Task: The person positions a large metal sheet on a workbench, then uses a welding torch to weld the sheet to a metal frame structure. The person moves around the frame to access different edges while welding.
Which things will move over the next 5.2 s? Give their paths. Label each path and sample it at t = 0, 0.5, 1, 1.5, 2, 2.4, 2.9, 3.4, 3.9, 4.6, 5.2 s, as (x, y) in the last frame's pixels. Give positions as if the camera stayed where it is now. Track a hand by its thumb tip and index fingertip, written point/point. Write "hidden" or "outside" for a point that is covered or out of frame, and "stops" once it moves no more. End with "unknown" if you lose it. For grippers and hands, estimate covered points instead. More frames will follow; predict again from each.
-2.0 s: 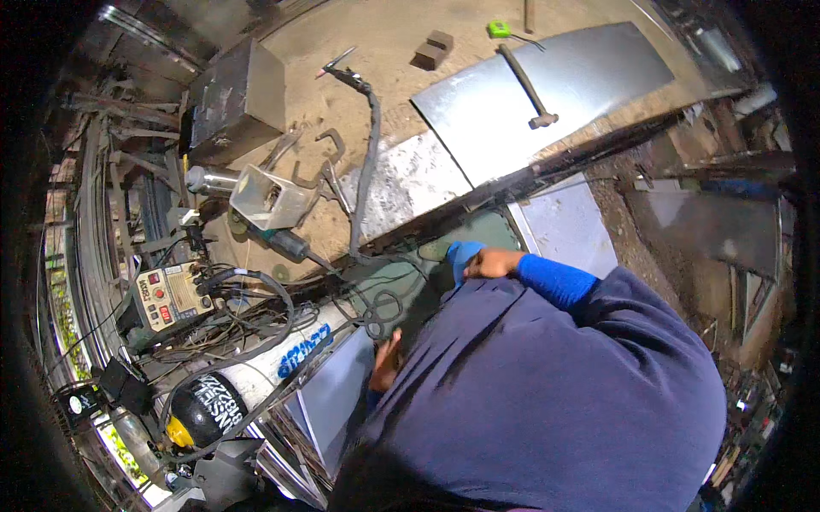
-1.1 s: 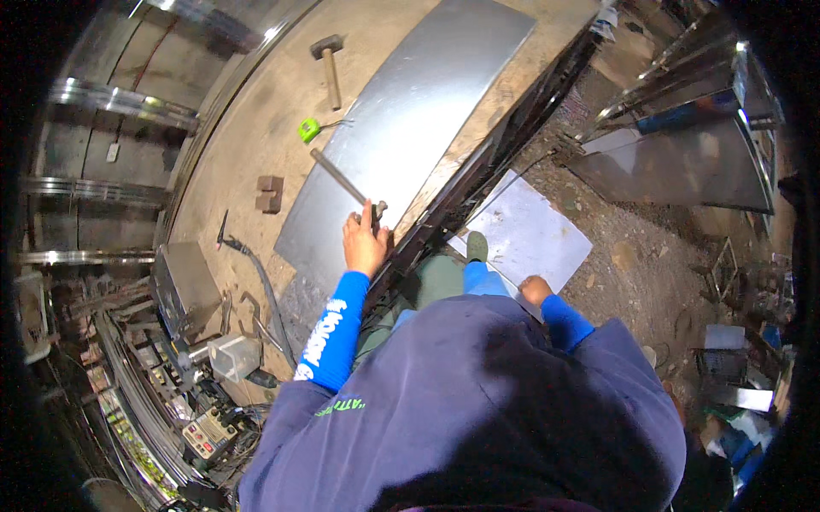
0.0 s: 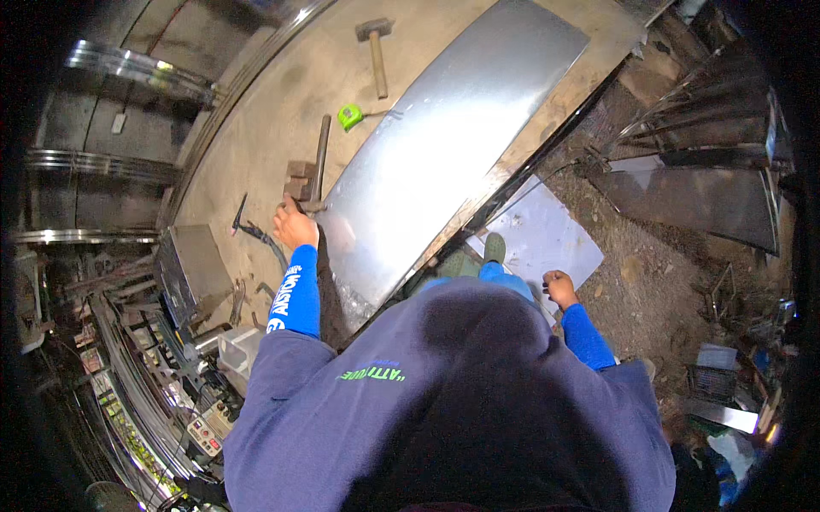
long shiny metal sheet: (436, 151) (433, 151) (440, 146) (446, 135) (442, 135) (444, 132) (473, 164) (486, 166) (475, 162) (458, 166) (443, 165)
left hand: (301, 213)/(289, 196) (340, 218)/(313, 216) (337, 216)/(314, 209) (322, 200)/(316, 212) (315, 202)/(308, 216) (311, 224)/(296, 229) (357, 302)/(338, 292) (374, 306)/(356, 297) (358, 299)/(331, 291) (345, 285)/(326, 275) (332, 284)/(370, 235)
right hand: (543, 274)/(542, 276) (445, 254)/(447, 254) (398, 263)/(406, 258) (420, 250)/(422, 254) (432, 241)/(426, 253) (427, 245)/(423, 250) (470, 222)/(466, 207) (457, 213)/(455, 217) (435, 195)/(459, 173) (414, 187)/(434, 171) (408, 180)/(422, 168)

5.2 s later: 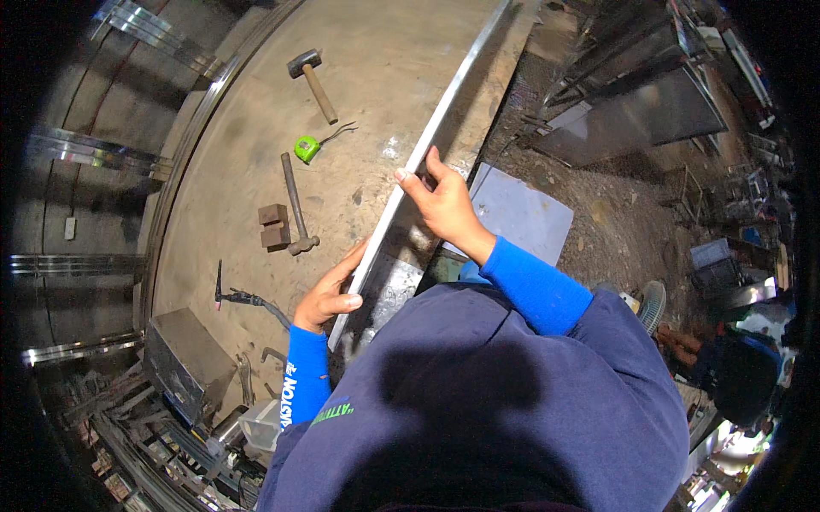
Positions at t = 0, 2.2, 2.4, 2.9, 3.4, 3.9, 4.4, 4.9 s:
long shiny metal sheet: (410, 169) (445, 179) (445, 177) (428, 138) (414, 135) (425, 142) (429, 149) (433, 139)
left hand: (356, 304)/(373, 247) (412, 337)/(420, 257) (409, 334)/(417, 254) (351, 306)/(374, 252) (341, 296)/(365, 248) (348, 302)/(371, 250) (348, 304)/(372, 252) (342, 300)/(364, 248)
right hand: (400, 174)/(406, 163) (454, 197)/(451, 174) (451, 193)/(447, 172) (393, 175)/(428, 150) (381, 171)/(420, 150) (391, 177)/(430, 155) stops

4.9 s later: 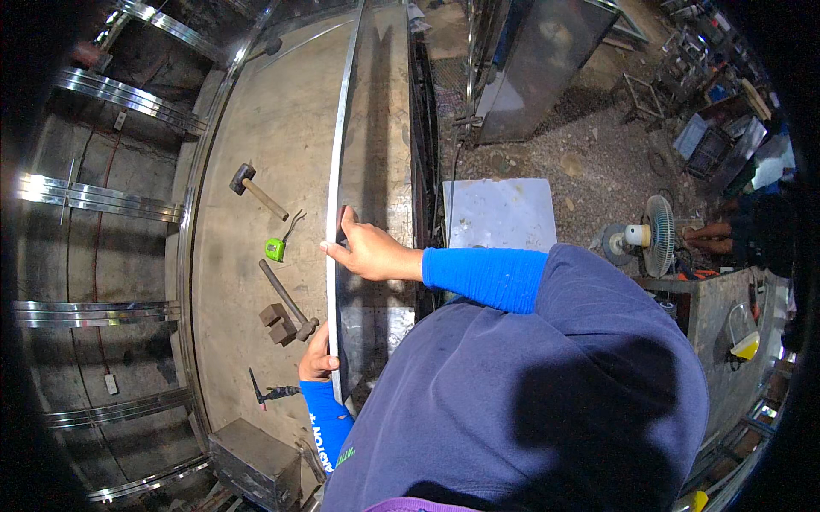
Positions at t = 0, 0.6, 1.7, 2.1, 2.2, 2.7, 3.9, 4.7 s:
long shiny metal sheet: (350, 198) (351, 199) (354, 199) (353, 199) (352, 200) (353, 202) (349, 203) (325, 194)
left hand: (337, 362)/(347, 312) (337, 361)/(349, 311) (341, 363)/(351, 311) (342, 364)/(353, 311) (342, 364)/(354, 311) (343, 364)/(353, 311) (341, 363)/(355, 310) (298, 351)/(285, 322)
right hand: (326, 247)/(355, 209) (326, 246)/(354, 210) (330, 246)/(358, 210) (331, 247)/(359, 211) (332, 247)/(360, 212) (333, 247)/(360, 209) (331, 247)/(358, 210) (461, 291)/(468, 284)

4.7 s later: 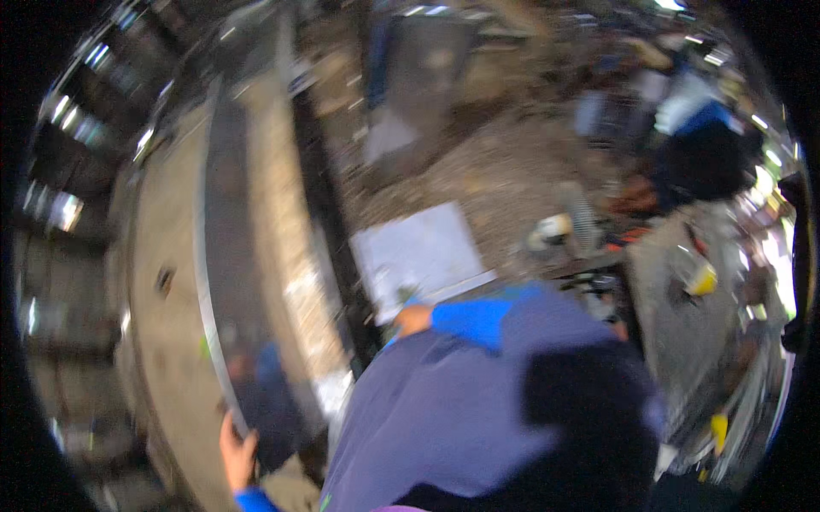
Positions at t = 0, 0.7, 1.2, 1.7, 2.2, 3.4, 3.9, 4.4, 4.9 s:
long shiny metal sheet: (237, 282) (236, 257) (254, 257) (283, 238) (293, 234) (292, 239) (280, 266) (262, 252) (262, 252)
left hand: (256, 433)/(237, 409) (231, 402)/(224, 400) (227, 369)/(229, 362) (265, 341)/(269, 337) (279, 336)/(287, 336) (304, 390)/(296, 386) (332, 350)/(297, 333) (327, 346)/(279, 324) (333, 350)/(279, 336)
right hand: (390, 337)/(396, 328) (467, 323)/(474, 321) (438, 308)/(445, 306) (460, 322)/(465, 317) (367, 298)/(375, 297) (349, 311)/(353, 309) (385, 303)/(387, 296) (429, 251)/(434, 252) (291, 251)/(264, 229)

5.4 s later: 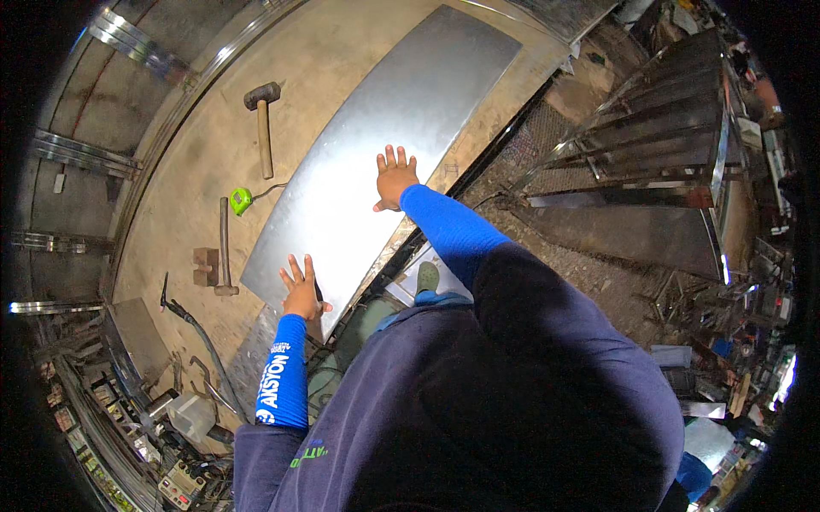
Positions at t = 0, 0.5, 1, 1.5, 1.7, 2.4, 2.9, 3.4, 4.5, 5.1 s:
left hand: (328, 313)/(306, 255) (327, 310)/(306, 252) (327, 312)/(307, 255) (329, 311)/(308, 253) (329, 312)/(308, 253) (328, 311)/(307, 253) (328, 312)/(307, 254) (332, 313)/(310, 257) (306, 374)/(284, 360) (297, 373)/(288, 362)

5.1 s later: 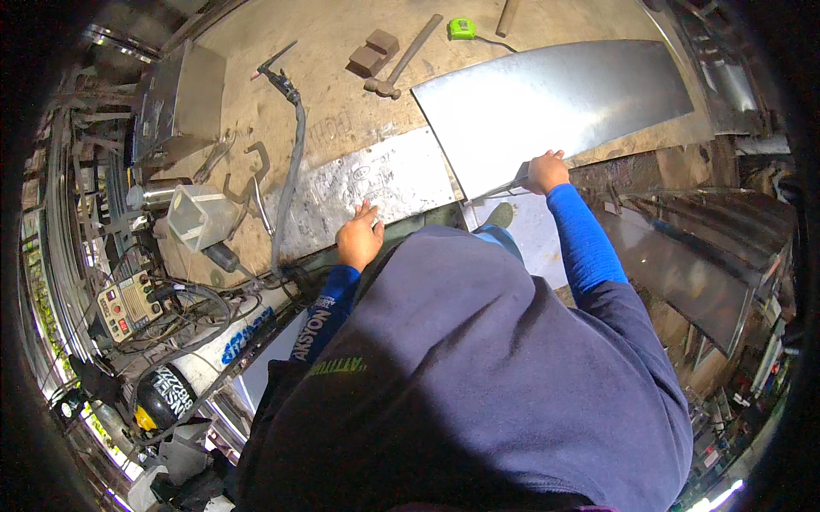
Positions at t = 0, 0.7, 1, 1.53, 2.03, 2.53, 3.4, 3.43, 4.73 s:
left hand: (379, 224)/(375, 208) (380, 223)/(378, 209) (378, 217)/(377, 208) (399, 203)/(372, 203) (382, 201)/(369, 199) (385, 192)/(372, 192) (384, 193)/(375, 194) (383, 194)/(375, 195) (377, 171)/(379, 180)
right hand: (531, 176)/(539, 163) (529, 189)/(539, 172) (527, 190)/(540, 173) (517, 188)/(531, 172) (523, 186)/(535, 163) (511, 181)/(523, 158) (509, 187)/(516, 165) (508, 188)/(514, 165) (517, 181)/(527, 171)

